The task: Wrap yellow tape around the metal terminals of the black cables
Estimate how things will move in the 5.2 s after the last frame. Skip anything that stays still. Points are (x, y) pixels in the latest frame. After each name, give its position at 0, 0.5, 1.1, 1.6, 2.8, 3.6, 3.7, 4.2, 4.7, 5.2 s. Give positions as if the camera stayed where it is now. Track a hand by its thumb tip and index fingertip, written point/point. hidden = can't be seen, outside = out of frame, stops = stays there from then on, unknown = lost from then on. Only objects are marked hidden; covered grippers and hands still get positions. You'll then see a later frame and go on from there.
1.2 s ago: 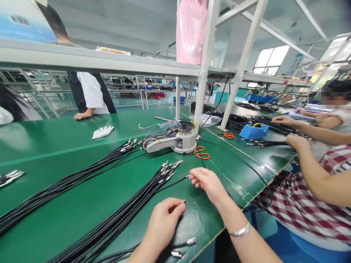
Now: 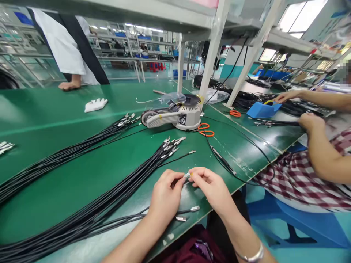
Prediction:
right hand: (194, 169)/(192, 175) (188, 179)/(186, 184) (188, 177)/(187, 185) (188, 178)/(187, 184) (187, 178)/(187, 183) (187, 176)/(185, 181) stops

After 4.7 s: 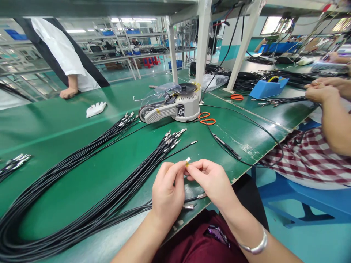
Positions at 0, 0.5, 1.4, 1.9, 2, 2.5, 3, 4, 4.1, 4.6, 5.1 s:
black cable with metal terminal: (187, 161) (185, 162) (184, 161) (186, 163) (184, 162) (184, 162) (186, 163) (194, 166) (195, 167) (201, 182) (196, 178)
piece of yellow tape: (187, 164) (184, 164) (183, 163) (185, 164) (184, 164) (185, 164) (185, 164) (193, 168) (193, 169) (196, 174) (198, 179)
left hand: (182, 170)/(188, 164) (182, 167)/(184, 171) (183, 165)/(183, 173) (185, 167)/(185, 177) (184, 166)/(184, 176) (184, 166)/(185, 175) (185, 166)/(185, 176) (192, 171)/(194, 175) (194, 174)/(196, 174) (198, 178)/(199, 188) (178, 194)/(181, 196)
right hand: (187, 166)/(187, 172) (186, 165)/(187, 171) (186, 165)/(186, 171) (188, 167)/(188, 169) (192, 163)/(191, 164) (187, 167)/(188, 169) (187, 167)/(187, 168) (201, 164)/(198, 163) (199, 166)/(199, 168) (203, 180)/(203, 183) (203, 176)/(202, 178)

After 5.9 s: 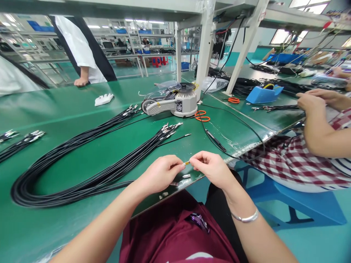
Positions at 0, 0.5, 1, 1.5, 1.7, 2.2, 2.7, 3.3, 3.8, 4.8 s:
black cable with metal terminal: (187, 163) (188, 165) (187, 177) (189, 182) stops
black cable with metal terminal: hidden hidden hidden hidden (162, 134) (200, 139) (202, 144) (191, 145) (189, 143) (194, 143)
piece of yellow tape: hidden hidden hidden hidden hidden hidden hidden hidden (190, 85) (195, 147)
left hand: (185, 166)/(185, 172) (187, 165)/(188, 172) (181, 153)/(181, 158) (157, 141)/(158, 145) (159, 137)/(162, 139) (173, 153)/(178, 152) (195, 152)/(193, 159) (189, 148)/(192, 149) (186, 147)/(190, 146) (189, 150)/(191, 151)
right hand: (190, 161)/(190, 163) (191, 162)/(191, 166) (195, 173)/(195, 178) (199, 161)/(197, 167) (198, 147)/(194, 149) (201, 132)/(200, 134) (201, 137)/(203, 143) (193, 105)/(193, 108) (190, 88)/(189, 91) (197, 145)/(195, 148)

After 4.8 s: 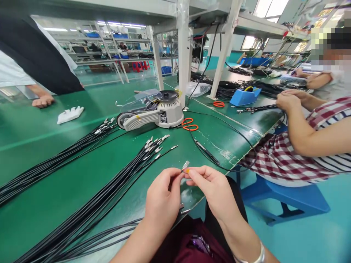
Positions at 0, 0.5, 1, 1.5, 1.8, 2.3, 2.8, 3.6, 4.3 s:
left hand: (180, 175)/(183, 176) (178, 178)/(188, 175) (178, 179)/(188, 173) (179, 177)/(186, 166) (178, 176)/(182, 166) (178, 178)/(186, 174) (177, 178)/(185, 170) (177, 178)/(185, 173) (176, 178)/(186, 168)

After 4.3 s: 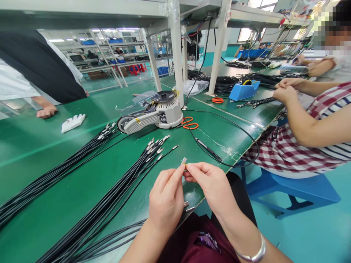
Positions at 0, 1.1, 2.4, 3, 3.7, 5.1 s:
black cable with metal terminal: (184, 161) (183, 162) (180, 162) (187, 179) (204, 178) (214, 193)
piece of yellow tape: (185, 167) (184, 167) (179, 165) (187, 182) hidden (217, 195)
left hand: (179, 177)/(187, 167) (182, 176)/(184, 165) (178, 167)/(180, 179) (186, 183)/(182, 202) (207, 185)/(209, 193) (214, 208)/(214, 213)
right hand: (187, 165)/(184, 169) (186, 165)/(185, 169) (182, 164)/(181, 169) (187, 181)/(184, 181) (209, 179)/(210, 183) (222, 194)/(220, 189)

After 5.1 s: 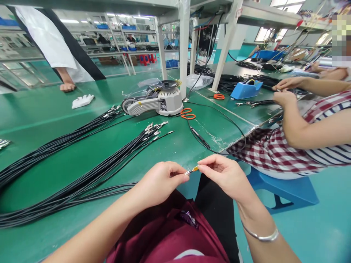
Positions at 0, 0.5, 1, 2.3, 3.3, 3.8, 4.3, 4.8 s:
black cable with metal terminal: (194, 169) (195, 168) (196, 170) (197, 185) stops
black cable with metal terminal: hidden hidden hidden hidden (148, 132) (150, 143) stops
piece of yellow tape: hidden hidden hidden hidden hidden hidden (175, 82) (168, 104)
left hand: (190, 176)/(190, 182) (196, 170)/(193, 178) (199, 171)/(195, 180) (160, 145)/(163, 147) (147, 134)/(151, 135) (152, 142)/(153, 147) (151, 146)/(155, 145) (148, 146)/(152, 143)
right hand: (199, 168)/(199, 165) (200, 167)/(200, 167) (199, 169)/(199, 169) (206, 178)/(205, 183) (172, 164)/(160, 172) (149, 138)/(151, 141) (176, 87)/(175, 91) (168, 105)/(168, 108)

